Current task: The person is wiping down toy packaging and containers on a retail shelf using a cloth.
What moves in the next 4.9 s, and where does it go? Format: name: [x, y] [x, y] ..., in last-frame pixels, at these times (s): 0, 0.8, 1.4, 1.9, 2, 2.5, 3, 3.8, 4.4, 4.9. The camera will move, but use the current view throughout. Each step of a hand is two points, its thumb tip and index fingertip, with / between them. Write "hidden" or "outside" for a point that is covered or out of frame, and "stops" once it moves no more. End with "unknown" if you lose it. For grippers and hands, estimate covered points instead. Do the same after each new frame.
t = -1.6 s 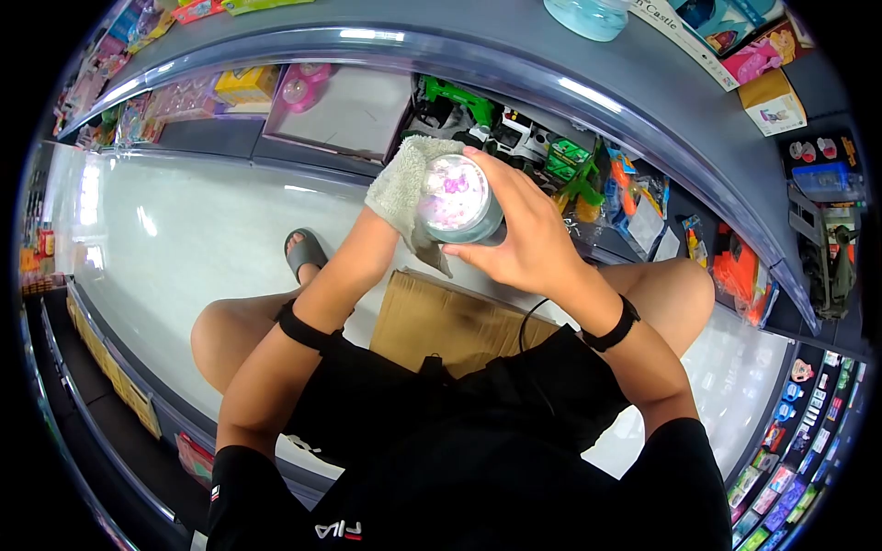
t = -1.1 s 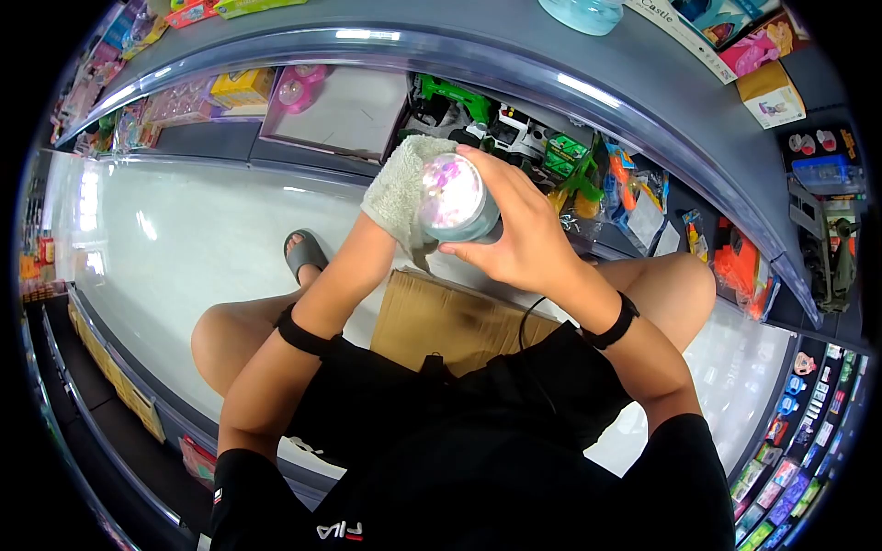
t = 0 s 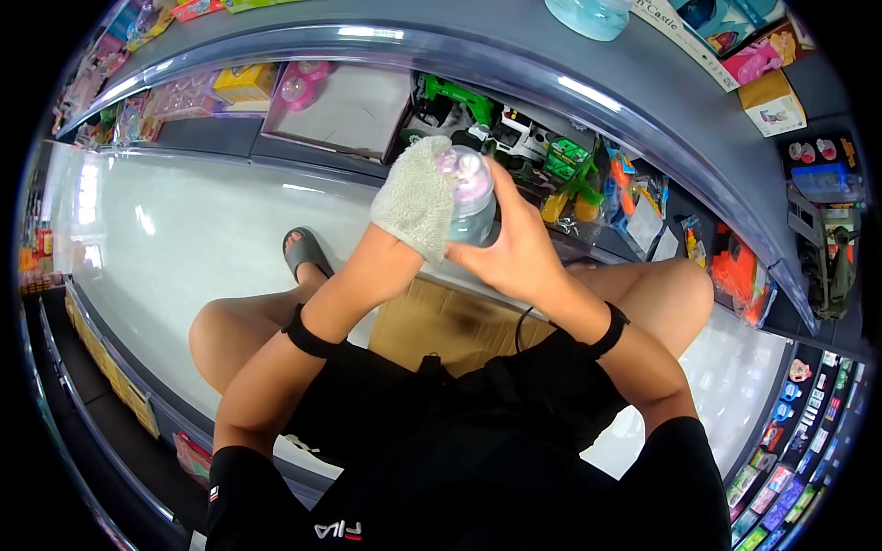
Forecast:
gray-green cleaning cloth: [413, 197] [417, 199] [407, 197] [421, 198] [429, 194] [415, 188] [359, 132] [153, 177] [153, 233] [160, 218]
blue slime jar with clear domed lid: [467, 193] [472, 181] [499, 167] [721, 90] [713, 87] [670, 69] [667, 64] stops
left hand: [447, 204]/[446, 143] [452, 186]/[440, 135] [463, 207]/[458, 143] [466, 203]/[477, 180] [468, 199]/[481, 176] [444, 189]/[458, 154] [391, 148]/[390, 98] [144, 172]/[133, 159] [143, 219]/[144, 213] [154, 212]/[155, 203]
right hand: [444, 247]/[473, 152] [456, 221]/[476, 147] [477, 222]/[517, 117] [671, 103]/[730, 89] [675, 98]/[726, 88] [675, 92]/[695, 81] [673, 94]/[695, 84] [330, 178]/[330, 182] [288, 100]/[291, 69] [286, 105]/[298, 74]

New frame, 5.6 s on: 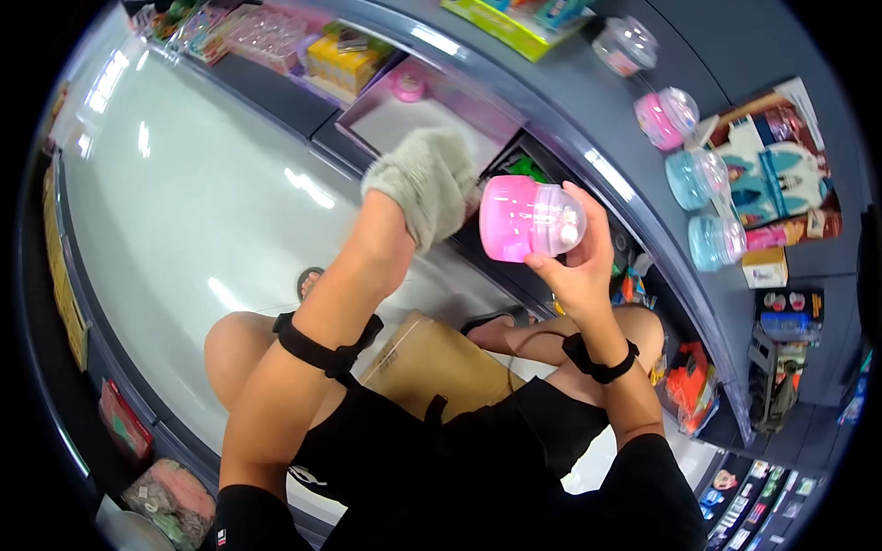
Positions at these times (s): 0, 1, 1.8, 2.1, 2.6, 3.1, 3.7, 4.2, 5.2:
gray-green cleaning cloth: [425, 182] [445, 251] [483, 269] [464, 268] [453, 268] [454, 264] [433, 255] [446, 256] [456, 267]
pink slime jar with clear domed lid: [529, 219] [502, 289] [536, 286] [523, 284] [508, 285] [501, 289] [480, 296] [508, 276] [528, 256]
left hand: [425, 145]/[454, 153] [488, 259]/[495, 227] [520, 250]/[527, 223] [512, 282]/[508, 220] [475, 318]/[518, 234] [503, 321]/[504, 233] [471, 257]/[480, 242] [482, 290]/[490, 245] [501, 280]/[520, 234]
right hand: [519, 250]/[560, 179] [502, 313]/[521, 254] [521, 319]/[565, 267] [513, 319]/[559, 269] [511, 308]/[525, 265] [501, 310]/[521, 273] [495, 328]/[512, 297] [488, 314]/[524, 240] [508, 292]/[554, 232]

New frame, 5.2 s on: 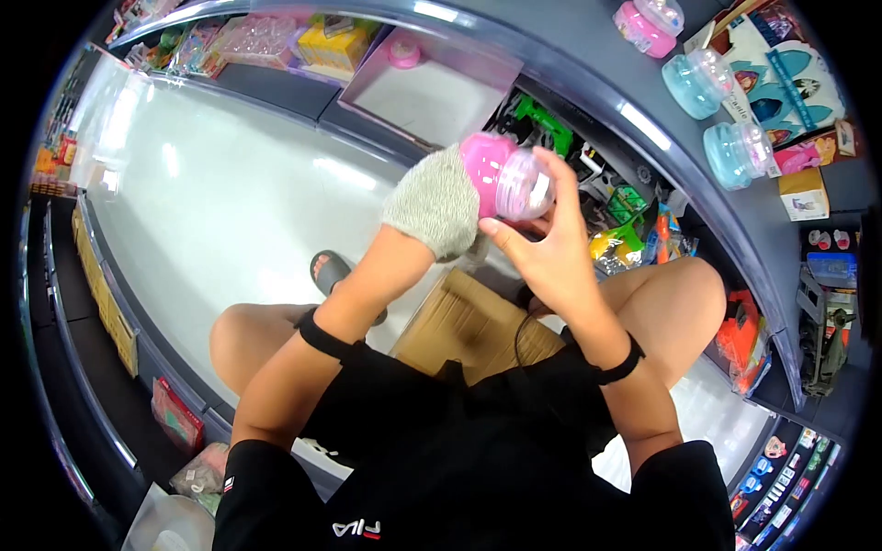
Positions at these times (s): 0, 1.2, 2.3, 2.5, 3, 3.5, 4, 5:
gray-green cleaning cloth: [434, 202] [427, 190] [413, 189] [415, 186] [417, 203] [431, 203] [416, 188] [356, 140]
pink slime jar with clear domed lid: [506, 179] [485, 205] [465, 215] [467, 219] [470, 208] [508, 185] [466, 229] [796, 209]
left hand: [487, 210]/[497, 159] [466, 168]/[476, 147] [440, 172]/[451, 158] [436, 172]/[447, 155] [426, 161]/[462, 164] [483, 189]/[487, 174] [412, 172]/[459, 168] [297, 89]/[340, 63]
right hand: [487, 219]/[532, 150] [470, 247]/[501, 166] [455, 259]/[489, 174] [453, 253]/[484, 178] [495, 246]/[471, 191] [499, 212]/[538, 159] [475, 276]/[503, 181] [799, 207]/[819, 218]

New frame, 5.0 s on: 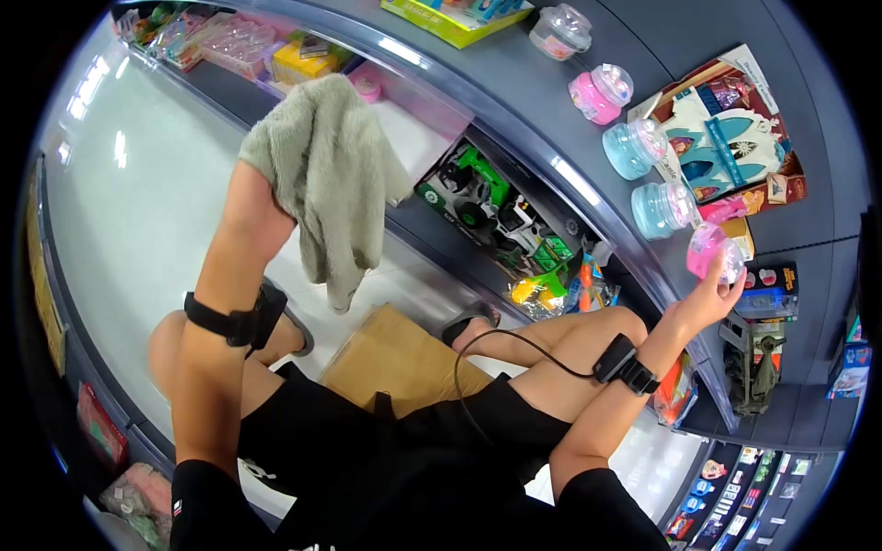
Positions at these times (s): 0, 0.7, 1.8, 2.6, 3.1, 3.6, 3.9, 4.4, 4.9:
gray-green cleaning cloth: [331, 168] [278, 134] [224, 141] [296, 176] [385, 243] [368, 205] [370, 201] [353, 213] [369, 224]
pink slime jar with clear domed lid: [715, 253] [687, 248] stops
pink slime jar with clear domed lid: [365, 87] hidden [358, 84] [350, 138] [430, 200] [408, 220] [416, 214] [396, 217] [419, 199]
left hand: [291, 107]/[332, 93] [241, 76]/[273, 69] [193, 145]/[226, 133] [292, 135]/[325, 138] [412, 202]/[419, 205] [376, 171]/[410, 179] [400, 169]/[416, 171] [373, 183]/[391, 182] [402, 204]/[399, 196]
right hand: [719, 251]/[740, 259] [614, 195]/[617, 174] [353, 89]/[369, 65] [368, 171]/[385, 113] [424, 223]/[449, 172] [413, 262]/[424, 188] [411, 246]/[434, 181] [398, 256]/[423, 180] [412, 212]/[420, 190]

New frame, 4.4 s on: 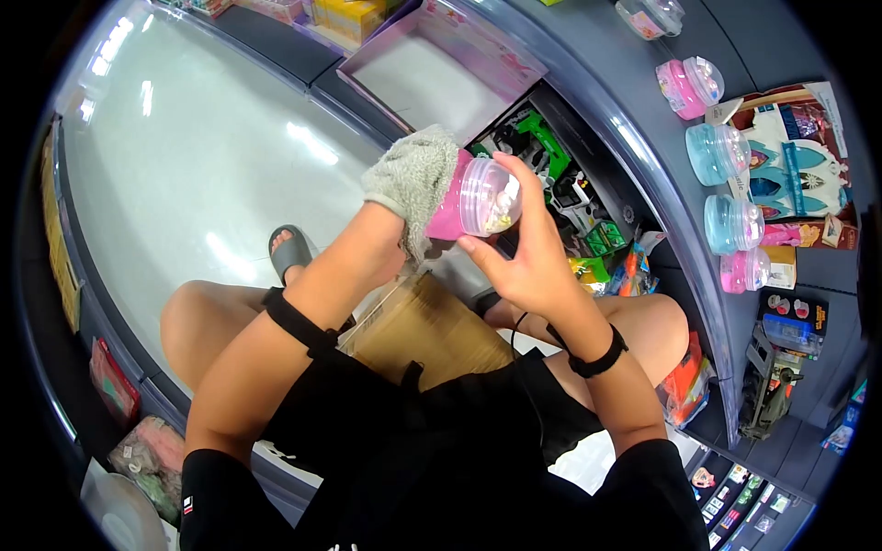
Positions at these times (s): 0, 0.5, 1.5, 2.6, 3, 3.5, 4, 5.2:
gray-green cleaning cloth: [411, 180] [425, 192] [422, 187] [412, 184] [410, 186] [419, 194] [409, 188] [424, 190]
pink slime jar with clear domed lid: [471, 197] [502, 178] [490, 180] [480, 196] [476, 206] [498, 177] [488, 190] [502, 177]
left hand: [439, 148]/[458, 147] [468, 174]/[463, 163] [458, 171]/[466, 141] [471, 157]/[476, 136] [464, 197]/[477, 145] [480, 183]/[470, 154] [471, 158]/[470, 140] [475, 200]/[489, 146]
right hand: [461, 238]/[499, 151] [484, 189]/[493, 161] [469, 214]/[501, 141] [477, 236]/[498, 166] [472, 240]/[493, 168] [478, 211]/[513, 145] [480, 223]/[499, 143] [474, 216]/[509, 155]

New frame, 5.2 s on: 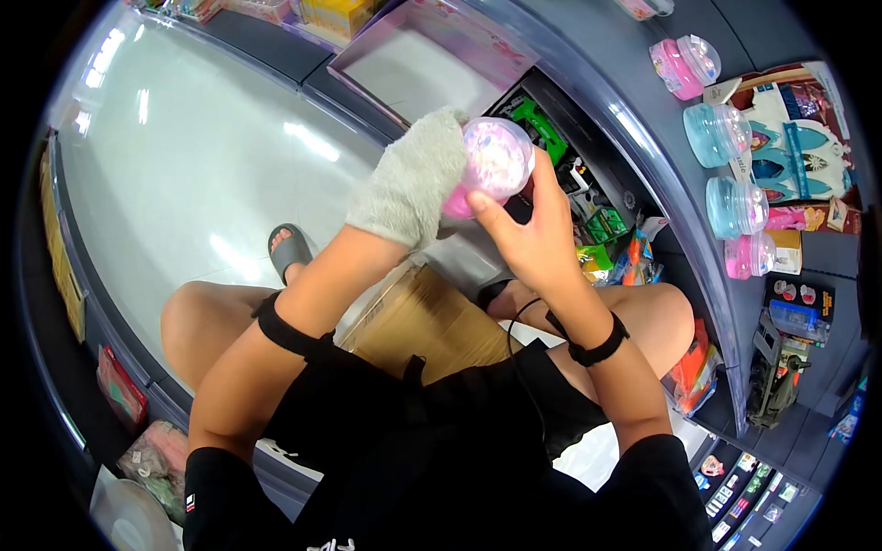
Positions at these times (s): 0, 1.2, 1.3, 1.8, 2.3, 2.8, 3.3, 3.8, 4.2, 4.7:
gray-green cleaning cloth: [411, 182] [421, 183] [424, 186] [395, 186] [412, 183] [412, 186] [405, 188] [418, 190] [401, 190] [373, 172]
pink slime jar with clear domed lid: [489, 164] [498, 166] [501, 163] [470, 175] [490, 164] [490, 163] [490, 164] [497, 159] [490, 157] [456, 183]
left hand: [464, 190]/[475, 133] [478, 169]/[484, 152] [464, 193]/[479, 148] [439, 125]/[459, 133] [458, 198]/[476, 142] [454, 218]/[481, 142] [459, 207]/[462, 157] [465, 192]/[470, 148] [465, 174]/[464, 137] [407, 119]/[454, 122]
right hand: [462, 205]/[496, 142] [458, 210]/[494, 138] [454, 200]/[501, 139] [460, 211]/[478, 139] [463, 218]/[495, 133] [461, 211]/[507, 134] [461, 213]/[510, 138] [467, 205]/[514, 137] [461, 210]/[508, 128] [452, 243]/[481, 133]

